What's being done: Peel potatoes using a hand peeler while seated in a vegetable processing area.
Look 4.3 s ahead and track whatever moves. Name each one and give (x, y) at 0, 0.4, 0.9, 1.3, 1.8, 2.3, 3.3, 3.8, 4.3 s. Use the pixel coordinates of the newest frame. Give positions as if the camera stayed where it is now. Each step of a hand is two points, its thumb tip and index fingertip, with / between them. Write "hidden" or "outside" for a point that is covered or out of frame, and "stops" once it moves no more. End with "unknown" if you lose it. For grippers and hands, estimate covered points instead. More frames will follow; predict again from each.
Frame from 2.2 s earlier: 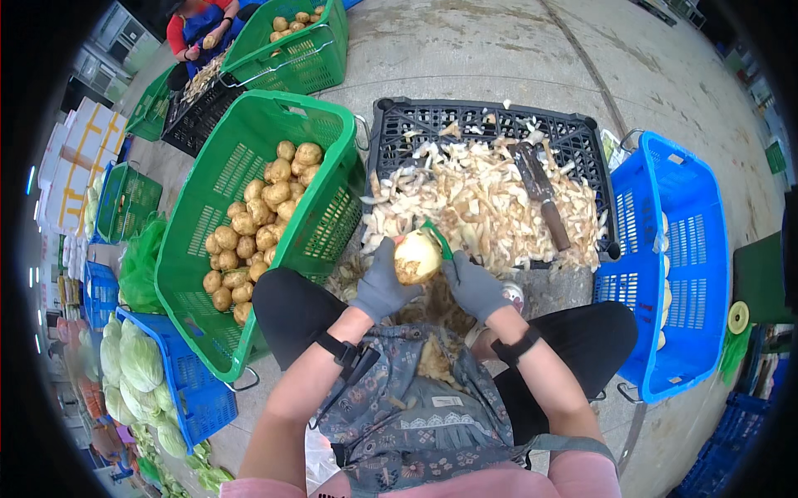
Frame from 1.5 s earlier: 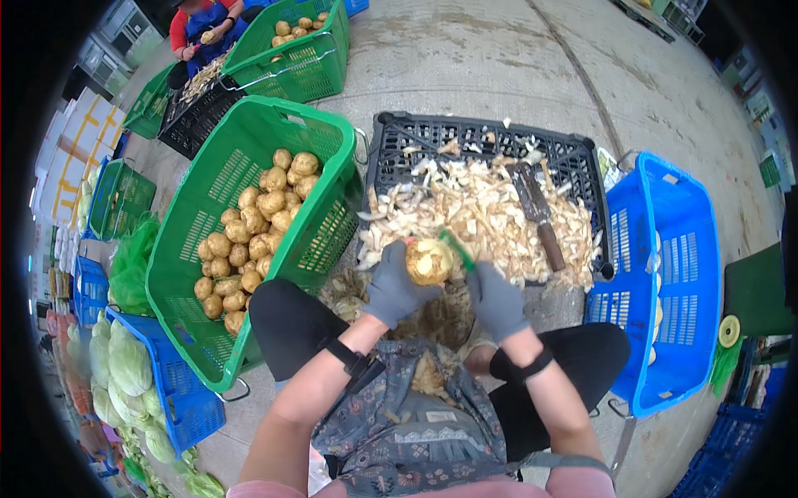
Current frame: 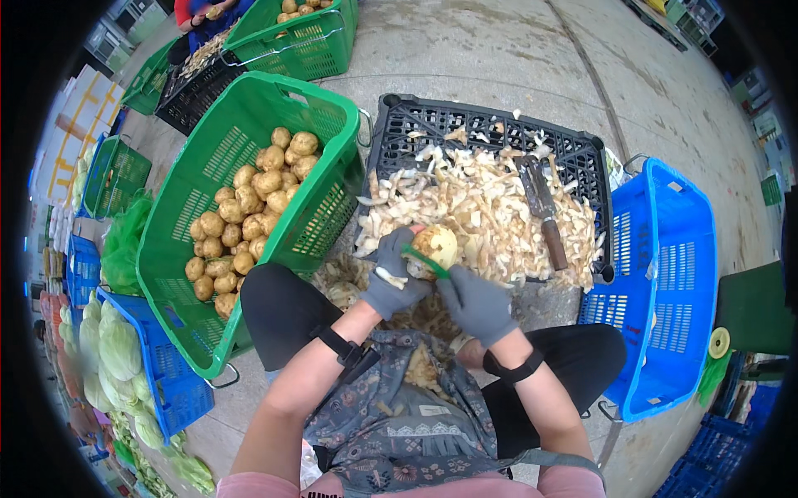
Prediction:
green hand peeler: (429, 261) (482, 238) (466, 243) (467, 252) (457, 240) (470, 245) (447, 250) (462, 250) (457, 251)
left hand: (431, 279)/(423, 230) (432, 280)/(431, 231) (449, 277)/(429, 235) (442, 284)/(424, 243) (432, 284)/(422, 238) (436, 285)/(416, 239) stops
right hand: (443, 281)/(455, 279) (487, 260)/(495, 268) (468, 271)/(473, 270) (464, 280)/(473, 279) (464, 267)/(467, 265) (476, 267)/(485, 271) (459, 274)/(464, 270) (467, 276)/(474, 274) (461, 276)/(469, 276)

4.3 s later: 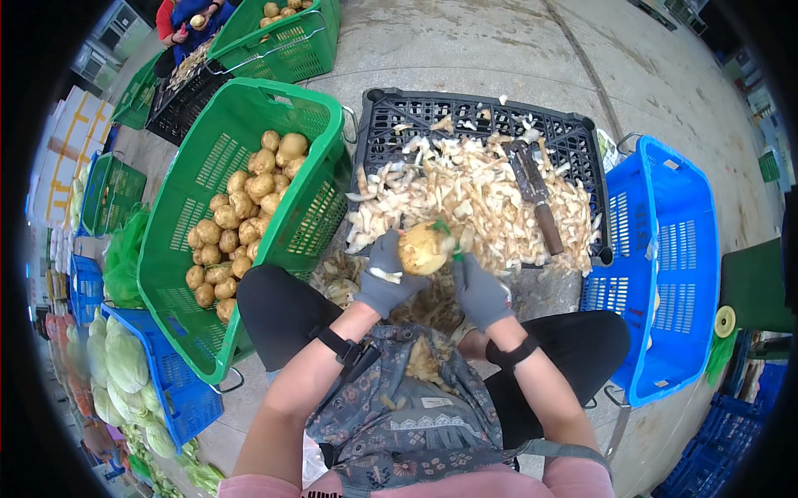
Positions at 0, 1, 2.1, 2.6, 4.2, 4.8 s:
large oval potato: (424, 249) (424, 250) (416, 251) (409, 239) (438, 259) (429, 270)
green hand peeler: (450, 240) (431, 255) (450, 250) (466, 223) (504, 225) (474, 233)
left hand: (430, 276)/(405, 234) (434, 284)/(411, 235) (424, 280)/(394, 242) (409, 270)/(386, 223) (433, 293)/(413, 239) (446, 300)/(419, 250)
right hand: (455, 265)/(464, 265) (442, 280)/(449, 278) (455, 271)/(464, 270) (471, 248)/(481, 248) (477, 247)/(461, 233) (463, 242)/(431, 238)

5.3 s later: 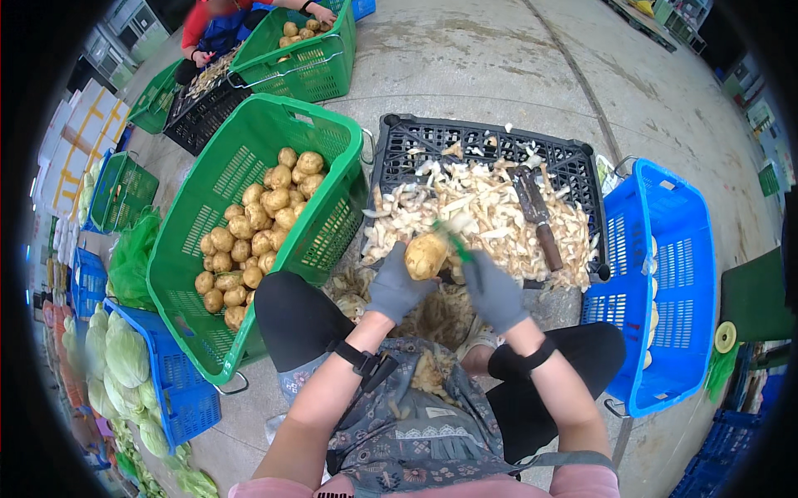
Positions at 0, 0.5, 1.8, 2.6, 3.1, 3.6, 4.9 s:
large oval potato: (426, 256) (424, 260) (420, 264) (429, 270) (421, 270) (431, 274) (434, 267)
green hand peeler: (455, 244) (429, 262) (455, 262) (436, 269) (449, 259) (435, 275) (471, 244)
left hand: (436, 280)/(409, 244) (430, 286)/(405, 255) (425, 290)/(406, 262) (425, 295)/(415, 252) (424, 295)/(406, 254) (432, 300)/(409, 258) (456, 301)/(413, 234)
right hand: (470, 264)/(475, 260) (444, 280)/(452, 278) (454, 277)/(458, 281) (452, 287)/(460, 285) (454, 280)/(463, 282) (447, 293)/(457, 291) (449, 303)/(456, 263)

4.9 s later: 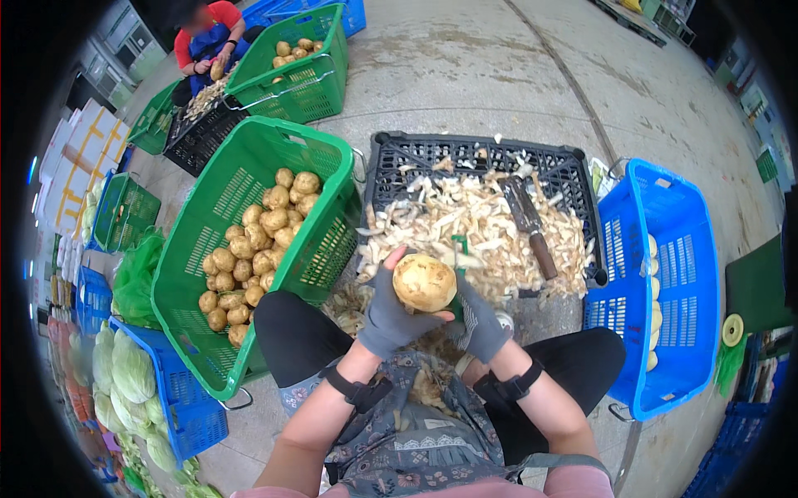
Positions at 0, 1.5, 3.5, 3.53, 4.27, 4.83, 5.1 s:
large oval potato: (424, 283) (418, 363) (427, 371) (425, 374) (426, 368) (433, 372) (420, 356)
green hand peeler: (461, 258) (467, 297) (486, 321) (491, 324) (451, 382) (493, 324) (456, 364)
left hand: (447, 314)/(401, 251) (399, 385)/(439, 346) (434, 394)/(410, 345) (434, 397)/(408, 347) (433, 401)/(427, 339) (409, 398)/(433, 344) (427, 389)/(431, 336)
right hand: (442, 316)/(448, 277) (483, 337)/(492, 325) (478, 384)/(490, 376) (483, 379)/(495, 372) (472, 386)/(488, 377) (460, 371)/(469, 353) (469, 378)/(476, 363)

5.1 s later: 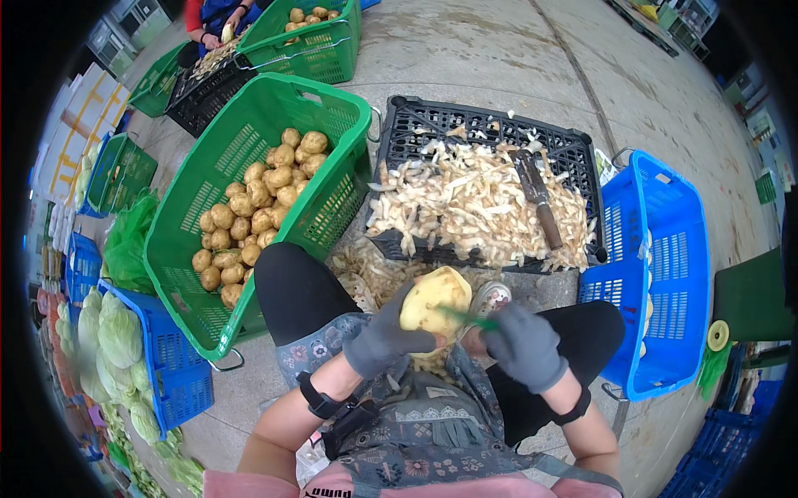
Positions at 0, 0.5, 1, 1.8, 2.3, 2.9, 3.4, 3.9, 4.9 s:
large oval potato: (435, 306) (437, 305) (446, 312) (427, 321) (463, 312) (446, 306) (443, 306) (438, 310) (447, 294)
green hand peeler: (469, 319) (486, 308) (463, 311) (470, 287) (503, 276) (499, 280) (486, 265) (459, 304) (485, 293)
left hand: (444, 340)/(446, 288) (443, 342)/(426, 279) (438, 335)/(423, 277) (426, 353)/(439, 313) (469, 357)/(448, 285) (393, 282)/(453, 280) (415, 286)/(443, 276) (411, 288)/(444, 286) (438, 331)/(439, 259)
right hand: (481, 334)/(489, 319) (490, 321)/(503, 315) (486, 331)/(504, 324) (481, 326)/(491, 313) (476, 328)/(489, 296) (499, 315)/(502, 297) (492, 308)/(506, 293) (486, 321)/(509, 313) (477, 324)/(472, 296)

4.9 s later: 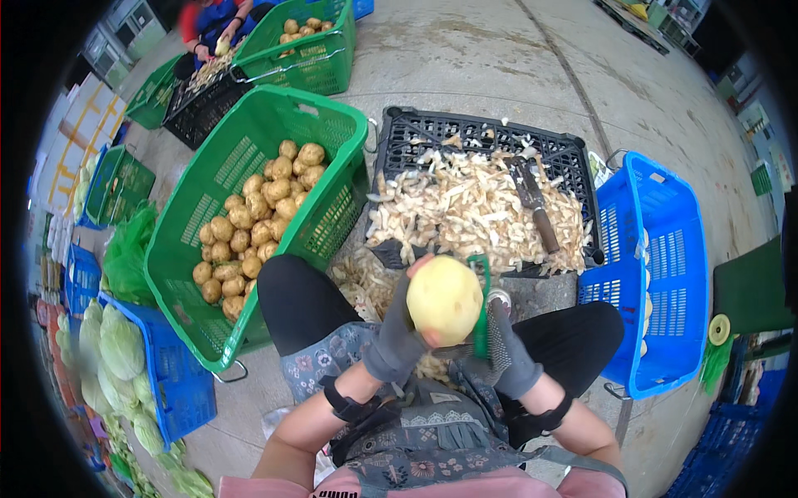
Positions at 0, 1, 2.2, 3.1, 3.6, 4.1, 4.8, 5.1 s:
large oval potato: (444, 301) (443, 339) hidden hidden hidden hidden hidden hidden
green hand peeler: (481, 299) (508, 280) (578, 264) (502, 190) (405, 141) (408, 166) (435, 172) (428, 180)
left hand: (436, 337)/(434, 267) (451, 381)/(435, 301) outside/(596, 480) outside (241, 263)/(243, 252) (298, 214)/(302, 199) (286, 233)/(288, 223) (276, 279)/(274, 278)
right hand: (475, 329)/(468, 302) (513, 313)/(526, 299) (578, 291)/(567, 294) (519, 213)/(516, 232) (411, 167)/(409, 181) (409, 184)/(406, 202) (437, 194)/(431, 209) (430, 201)/(425, 215)

